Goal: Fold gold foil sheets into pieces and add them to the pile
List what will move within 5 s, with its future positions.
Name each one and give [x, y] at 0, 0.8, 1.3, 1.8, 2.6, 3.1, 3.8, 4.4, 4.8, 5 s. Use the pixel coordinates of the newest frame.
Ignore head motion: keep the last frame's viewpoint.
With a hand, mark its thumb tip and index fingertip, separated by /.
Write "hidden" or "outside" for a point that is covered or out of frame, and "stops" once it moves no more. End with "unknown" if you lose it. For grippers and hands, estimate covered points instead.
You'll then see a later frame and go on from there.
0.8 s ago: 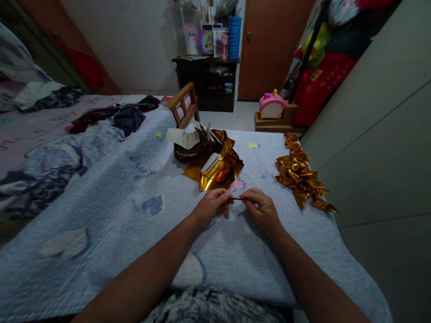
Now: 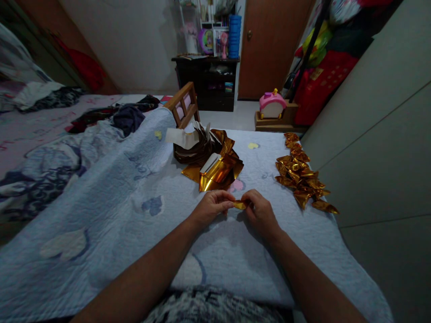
right hand: [248, 205]/[241, 205] [245, 208]/[238, 207] [240, 212]/[243, 213] [240, 210]/[240, 211] [240, 209]/[242, 211] stops

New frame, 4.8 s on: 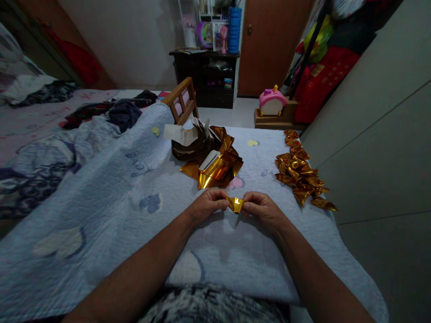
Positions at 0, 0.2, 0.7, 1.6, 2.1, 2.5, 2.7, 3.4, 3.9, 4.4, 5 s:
small folded gold foil piece: [236, 205] [236, 204] [236, 204] [239, 203] [240, 197] [239, 198] [242, 198] hidden hidden hidden hidden
left hand: [230, 204]/[228, 205] [231, 204]/[228, 206] [232, 204]/[231, 201] [231, 203]/[229, 202] [231, 202]/[236, 201] [229, 202]/[234, 204] [230, 203]/[237, 203] [230, 204]/[236, 203] [221, 192]/[226, 187] [220, 182]/[223, 173] [217, 178]/[220, 176]
right hand: [243, 205]/[244, 207] [242, 205]/[245, 205] [242, 203]/[245, 203] [244, 205]/[244, 191] [243, 205]/[242, 190] [244, 198]/[246, 196] [248, 196]/[251, 198] [304, 177]/[314, 178] [264, 186]/[265, 183] [256, 190]/[253, 188] [255, 191]/[252, 189]

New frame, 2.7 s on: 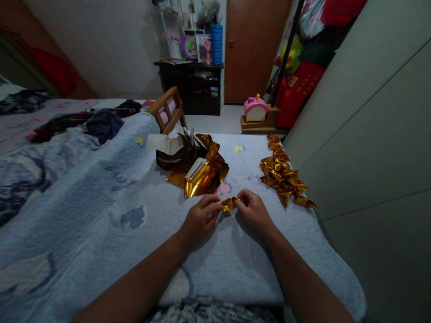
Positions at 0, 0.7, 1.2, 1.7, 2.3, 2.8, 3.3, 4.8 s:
gold foil sheet with white back: [201, 180] [201, 180] [201, 180] [202, 177] [202, 176] [204, 179] [204, 178] [222, 186]
left hand: [217, 210]/[224, 209] [217, 211]/[223, 209] [208, 199]/[212, 194] [207, 190]/[209, 180] [205, 186]/[208, 183] [206, 186]/[204, 179] [206, 185]/[205, 183] [213, 197]/[215, 198]
right hand: [235, 201]/[238, 203] [285, 179]/[294, 179] [249, 190]/[250, 187] [243, 195]/[240, 193] [242, 196]/[239, 194] [241, 195]/[239, 194] [242, 195]/[239, 194] [243, 186]/[239, 186]

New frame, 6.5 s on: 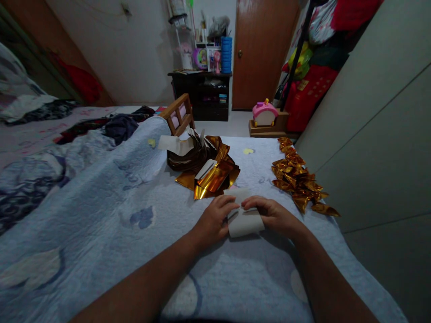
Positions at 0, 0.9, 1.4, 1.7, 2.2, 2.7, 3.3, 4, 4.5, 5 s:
left hand: [232, 221]/[241, 208] [234, 215]/[238, 216] [226, 210]/[228, 202] [234, 217]/[237, 217] [237, 221]/[241, 217] [237, 220]/[240, 216] stops
right hand: [252, 221]/[245, 212] [247, 208]/[251, 220] [245, 207]/[247, 206] [245, 207]/[247, 209] [247, 204]/[247, 205] [249, 208]/[247, 210] [248, 208]/[247, 209] [248, 208]/[246, 208] stops

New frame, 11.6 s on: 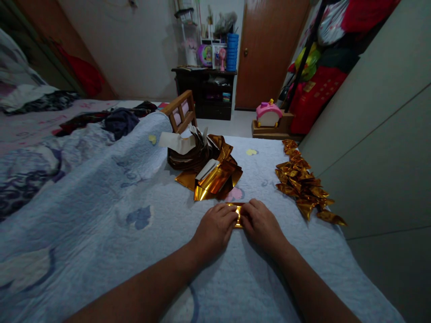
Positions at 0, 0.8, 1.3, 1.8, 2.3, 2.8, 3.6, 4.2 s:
left hand: [236, 222]/[244, 217] [233, 224]/[241, 216] [233, 224]/[240, 216] [233, 224]/[240, 216] [236, 234]/[242, 216] [236, 220]/[240, 219] [231, 212]/[233, 215] [229, 215]/[235, 212]
right hand: [244, 215]/[241, 217] [236, 219]/[243, 215] [242, 223]/[246, 210] [259, 223]/[250, 209] [244, 227]/[238, 222] [242, 217]/[238, 221] [257, 206]/[254, 209] [249, 214]/[248, 214]

